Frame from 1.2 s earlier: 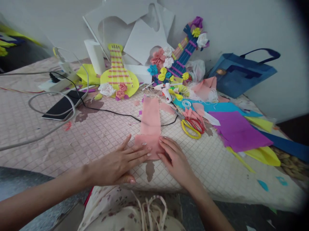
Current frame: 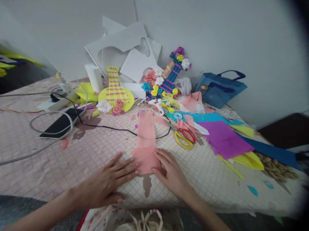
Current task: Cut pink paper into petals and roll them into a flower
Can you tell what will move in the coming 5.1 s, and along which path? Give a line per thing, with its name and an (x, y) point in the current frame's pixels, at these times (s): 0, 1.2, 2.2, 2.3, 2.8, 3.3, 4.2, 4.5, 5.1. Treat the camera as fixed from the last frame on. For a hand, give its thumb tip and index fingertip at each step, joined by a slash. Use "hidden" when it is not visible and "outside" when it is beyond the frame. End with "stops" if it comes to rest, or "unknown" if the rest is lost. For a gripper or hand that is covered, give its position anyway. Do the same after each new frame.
pink paper square: (146, 160) (146, 160) (146, 160) (146, 160) (148, 159) (154, 135) stops
left hand: (125, 201)/(141, 174) (121, 208)/(140, 179) (129, 153)/(129, 151) (133, 150)/(131, 149) (142, 152)/(140, 149) (153, 115)/(148, 122) (152, 121)/(147, 127) (153, 120)/(150, 124) (154, 123)/(148, 127)
right hand: (156, 169)/(154, 153) (159, 168)/(153, 155) (159, 168)/(153, 155) (159, 168)/(153, 155) (159, 161)/(158, 144) (156, 129)/(162, 132) (163, 124)/(165, 129) stops

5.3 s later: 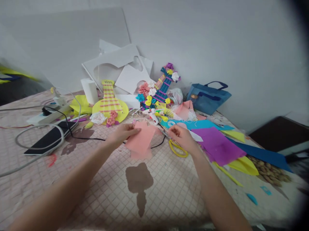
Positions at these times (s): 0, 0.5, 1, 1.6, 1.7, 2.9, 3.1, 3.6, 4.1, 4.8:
pink paper square: (141, 139) (138, 137) (140, 139) (144, 148) (146, 144) (135, 122) (133, 122) stops
scissors with red and yellow handles: (175, 142) (175, 142) (178, 140) (165, 137) (168, 136) (163, 143) (156, 150) (154, 153) stops
left hand: (143, 131)/(138, 134) (139, 129)/(138, 132) (140, 131)/(141, 134) (142, 128)/(144, 137) (137, 121)/(144, 133) (133, 122)/(133, 120) (130, 120)/(129, 118) stops
right hand: (167, 133)/(169, 135) (174, 146)/(178, 141) (178, 142)/(182, 141) (156, 145)/(160, 142) (158, 142)/(161, 140) (168, 139)/(152, 147) (164, 142)/(144, 160) (162, 143)/(143, 166) (163, 142)/(143, 165) (162, 143)/(145, 164)

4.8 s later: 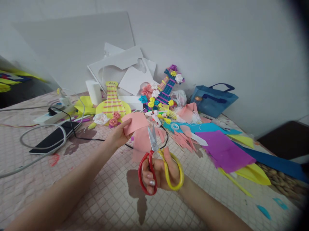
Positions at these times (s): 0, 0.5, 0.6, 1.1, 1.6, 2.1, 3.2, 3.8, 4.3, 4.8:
pink paper square: (135, 123) (139, 124) (139, 124) (139, 124) (139, 123) (139, 123) (139, 125) stops
left hand: (131, 121)/(132, 119) (135, 122)/(136, 121) (135, 123)/(136, 121) (140, 127)/(139, 119) (138, 126)/(139, 122) (138, 125)/(138, 122) (138, 128)/(139, 122) (135, 127)/(137, 121) (137, 129)/(139, 123) (136, 129)/(139, 124)
right hand: (165, 146)/(147, 168) (167, 145)/(147, 167) (166, 145)/(147, 167) (167, 146)/(148, 169) (168, 146)/(155, 168) (167, 146)/(157, 170) (168, 146)/(154, 169) (167, 148)/(158, 170) (168, 147)/(155, 169) (167, 148)/(158, 170)

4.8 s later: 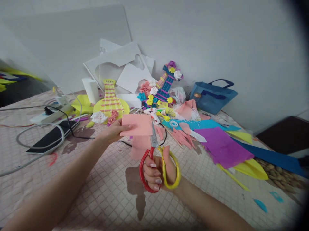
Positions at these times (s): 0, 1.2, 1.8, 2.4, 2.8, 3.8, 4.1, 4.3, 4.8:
pink paper square: (137, 125) (138, 128) (139, 129) (138, 130) (139, 131) (138, 132) (137, 130) (137, 130) (141, 136)
scissors with red and yellow handles: (156, 152) (157, 152) (157, 151) (158, 151) (158, 150) (158, 150) (171, 136) (176, 135) (178, 136)
left hand: (134, 127)/(136, 121) (135, 129)/(138, 123) (137, 132)/(139, 125) (135, 132)/(138, 125) (137, 135)/(141, 128) (136, 135)/(140, 128) (134, 132)/(138, 126) (135, 131)/(138, 126) (137, 137)/(142, 131)
right hand: (165, 145)/(155, 167) (167, 145)/(154, 167) (167, 143)/(153, 164) (167, 144)/(155, 166) (167, 144)/(153, 164) (168, 144)/(155, 163) (170, 133)/(164, 144) (173, 135)/(179, 136) (176, 132)/(177, 129)

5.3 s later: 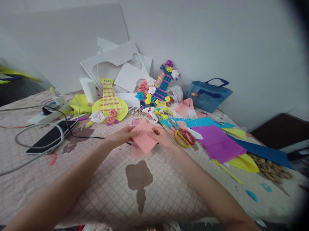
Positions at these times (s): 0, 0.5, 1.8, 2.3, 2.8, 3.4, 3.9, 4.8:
left hand: (141, 133)/(144, 135) (139, 132)/(134, 134) (141, 130)/(141, 130) (145, 133)/(144, 133) (147, 134)/(145, 135) (147, 136)/(143, 137) (147, 133)/(147, 134) (148, 137)/(144, 138)
right hand: (148, 134)/(152, 136) (151, 133)/(155, 138) (155, 133)/(155, 132) (155, 134)/(152, 133) (149, 136)/(152, 139) (148, 137)/(150, 140) (151, 133)/(153, 137) (149, 136)/(152, 138)

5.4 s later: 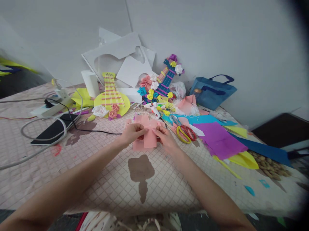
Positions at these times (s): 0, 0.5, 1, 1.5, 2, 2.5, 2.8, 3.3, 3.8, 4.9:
pink paper square: (150, 137) (150, 137) (148, 141) (145, 142) (142, 134) (141, 132) (141, 133) (147, 126) (149, 138) (147, 129)
left hand: (150, 130)/(143, 133) (150, 129)/(143, 132) (151, 132)/(147, 134) (150, 132)/(146, 134) (143, 123)/(140, 128) (141, 119)/(140, 126) (142, 121)/(140, 127) (145, 125)/(143, 125) (147, 132)/(150, 131) (145, 124)/(143, 127)
right hand: (153, 129)/(156, 133) (153, 130)/(157, 134) (150, 133)/(152, 137) (148, 136)/(150, 139) (148, 135)/(150, 138) (148, 134)/(151, 138) (149, 134)/(151, 138) (154, 128)/(155, 133) (152, 133)/(149, 135) (151, 132)/(153, 136)

